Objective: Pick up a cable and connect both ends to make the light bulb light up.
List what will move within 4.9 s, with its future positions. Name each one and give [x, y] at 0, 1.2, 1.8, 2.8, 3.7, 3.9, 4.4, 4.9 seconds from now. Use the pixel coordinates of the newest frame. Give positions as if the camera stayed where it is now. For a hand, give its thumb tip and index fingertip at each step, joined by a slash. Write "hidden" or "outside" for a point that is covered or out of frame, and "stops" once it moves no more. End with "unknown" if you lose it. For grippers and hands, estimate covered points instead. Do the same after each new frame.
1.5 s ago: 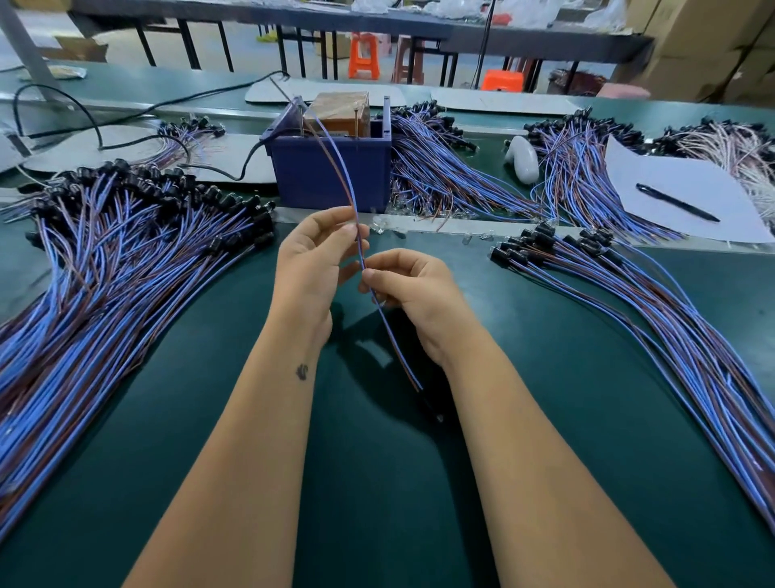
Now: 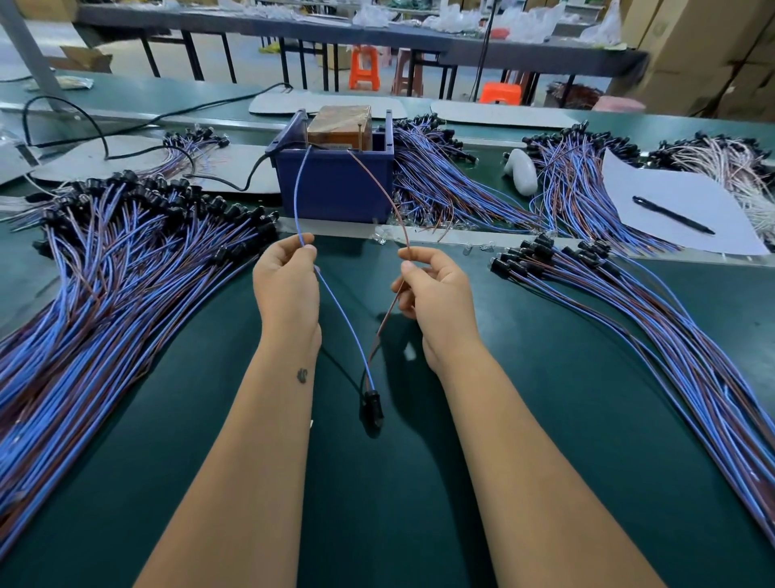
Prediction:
blue and brown cable with bulb: [317, 272] [371, 294] [365, 257] [660, 353] hidden hidden hidden hidden
blue and brown cable with bulb: hidden hidden hidden hidden [161, 356] [172, 355] [240, 372] [379, 263]
left hand: [307, 251]/[315, 237] [372, 252]/[382, 248] [354, 248]/[350, 250] [401, 285]/[425, 283] [262, 294]/[244, 260] [262, 279]/[263, 263] [360, 247]/[365, 224] [410, 343]/[432, 326]
right hand: [405, 266]/[397, 254] [369, 277]/[359, 265] [393, 250]/[379, 228] [557, 265]/[548, 276] [365, 291]/[354, 297] [357, 296]/[347, 301] [368, 261]/[343, 264] [420, 243]/[381, 251]

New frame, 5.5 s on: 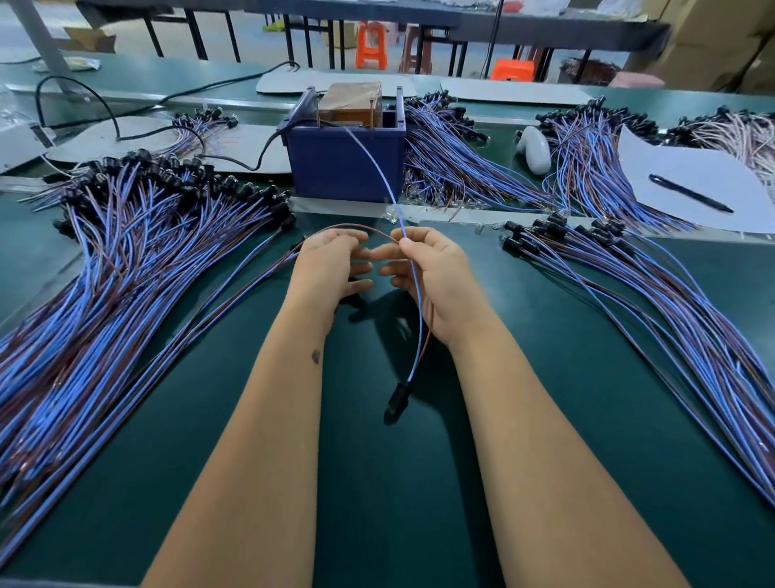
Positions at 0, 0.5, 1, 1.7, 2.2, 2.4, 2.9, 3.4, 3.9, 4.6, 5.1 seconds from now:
blue and brown cable with bulb: [408, 252] [383, 268] [401, 262] [399, 269] [399, 266] [401, 265] [402, 255] stops
left hand: [348, 247]/[370, 241] [368, 239]/[388, 245] [341, 247]/[359, 233] [332, 234]/[334, 219] [326, 225]/[326, 209] [323, 225]/[322, 208] [325, 244]/[331, 208] [322, 229]/[324, 223] [305, 229]/[312, 216] [291, 236]/[291, 217] [291, 235]/[289, 216]
right hand: [402, 242]/[392, 238] [378, 253]/[370, 264] [401, 243]/[392, 252] [400, 246]/[388, 241] [403, 244]/[391, 239] [405, 245]/[392, 236] [406, 258]/[395, 224] [402, 248]/[400, 227] [400, 251]/[396, 225] [398, 252]/[390, 225] [399, 252]/[389, 225]

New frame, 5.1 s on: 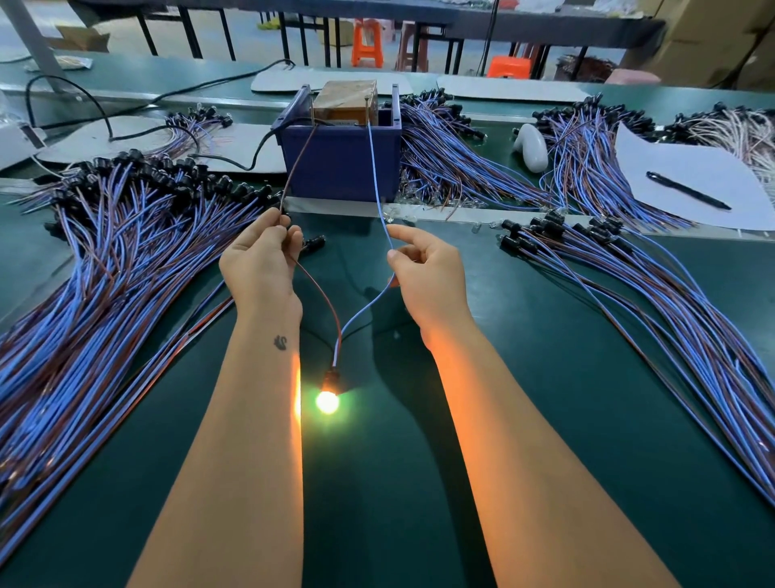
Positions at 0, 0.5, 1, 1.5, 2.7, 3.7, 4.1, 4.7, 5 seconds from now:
blue and brown cable with bulb: [394, 255] [380, 273] [364, 226] [497, 314] hidden hidden hidden hidden hidden
blue and brown cable with bulb: [157, 360] [157, 360] [157, 360] [157, 360] [157, 360] [171, 348] [237, 313] [343, 245] [369, 228]
left hand: [286, 236]/[284, 216] [367, 229]/[375, 224] [344, 218]/[347, 216] [453, 304]/[476, 297] [403, 254]/[417, 254] [297, 250]/[298, 242] [382, 207]/[390, 189] [461, 285]/[469, 338] [387, 264]/[407, 286]
right hand: [396, 252]/[385, 225] [373, 257]/[379, 242] [363, 238]/[357, 207] [497, 223]/[482, 242] [409, 241]/[391, 247] [387, 254]/[375, 265] [399, 240]/[377, 245] [414, 231]/[404, 227] [405, 239]/[407, 221]

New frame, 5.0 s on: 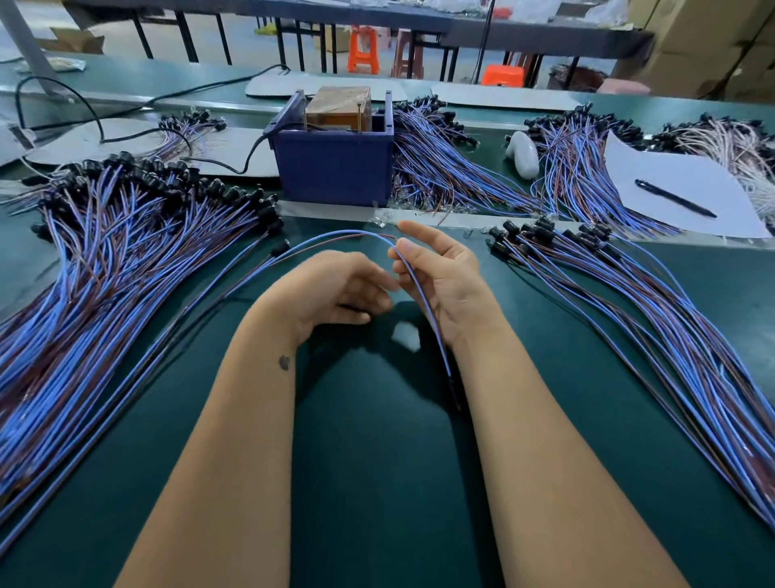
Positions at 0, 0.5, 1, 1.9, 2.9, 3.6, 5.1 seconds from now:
blue and brown cable with bulb: [357, 233] [354, 251] [351, 269] [306, 271] [290, 262] [289, 263] [345, 234]
left hand: [378, 269]/[397, 290] [352, 227]/[372, 219] [341, 229]/[364, 232] [304, 245]/[329, 231] [281, 230]/[288, 211] [280, 231]/[286, 211] [354, 230]/[349, 228]
right hand: [396, 244]/[398, 226] [362, 275]/[357, 271] [389, 251]/[382, 255] [398, 244]/[390, 247] [394, 246]/[386, 248] [391, 247]/[383, 248] [399, 227]/[375, 222]

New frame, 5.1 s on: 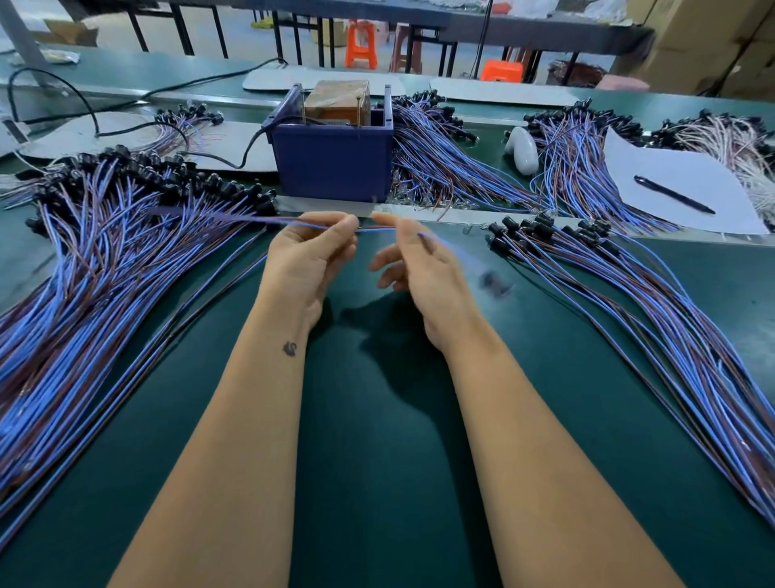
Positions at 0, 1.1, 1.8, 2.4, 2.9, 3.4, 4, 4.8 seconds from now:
blue and brown cable with bulb: [345, 228] [606, 314] hidden hidden hidden hidden hidden hidden
blue and brown cable with bulb: [133, 373] [133, 373] [156, 348] [278, 271] [382, 212] [375, 238] [403, 240] [389, 246]
left hand: [354, 225]/[348, 223] [382, 267]/[409, 263] [281, 264]/[274, 242] [372, 222]/[422, 240] [358, 235]/[382, 259] [349, 218]/[364, 214] [316, 227]/[336, 232] [286, 227]/[309, 229]
right hand: [399, 222]/[375, 217] [554, 217]/[542, 224] [367, 262]/[367, 251] [417, 212]/[359, 226] [392, 234]/[389, 227] [357, 256]/[356, 254] [393, 237]/[389, 241] [387, 240]/[379, 244]

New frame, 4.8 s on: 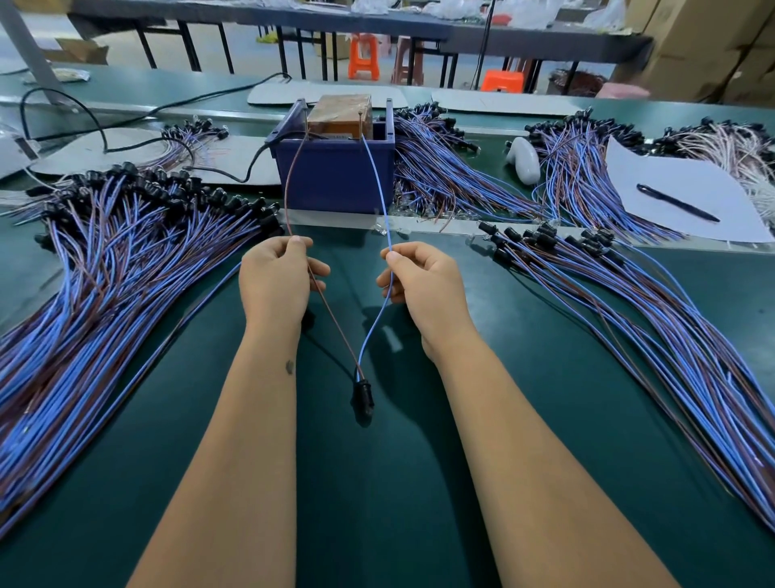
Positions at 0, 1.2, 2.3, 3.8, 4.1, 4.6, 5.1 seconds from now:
blue and brown cable with bulb: [390, 267] [378, 268] [369, 269] [684, 329] hidden hidden hidden
blue and brown cable with bulb: [137, 373] [137, 373] [137, 373] [137, 373] [137, 373] [160, 331] [280, 232]
left hand: [289, 241]/[312, 242] [284, 251]/[302, 243] [360, 243]/[377, 249] [422, 293]/[449, 295] [346, 259]/[368, 255] [248, 267]/[246, 259] [404, 243]/[414, 234]
right hand: [389, 253]/[382, 257] [379, 263]/[368, 265] [370, 266]/[361, 266] [566, 248]/[578, 258] [399, 261]/[410, 232] [370, 280]/[362, 281] [401, 231]/[354, 237]

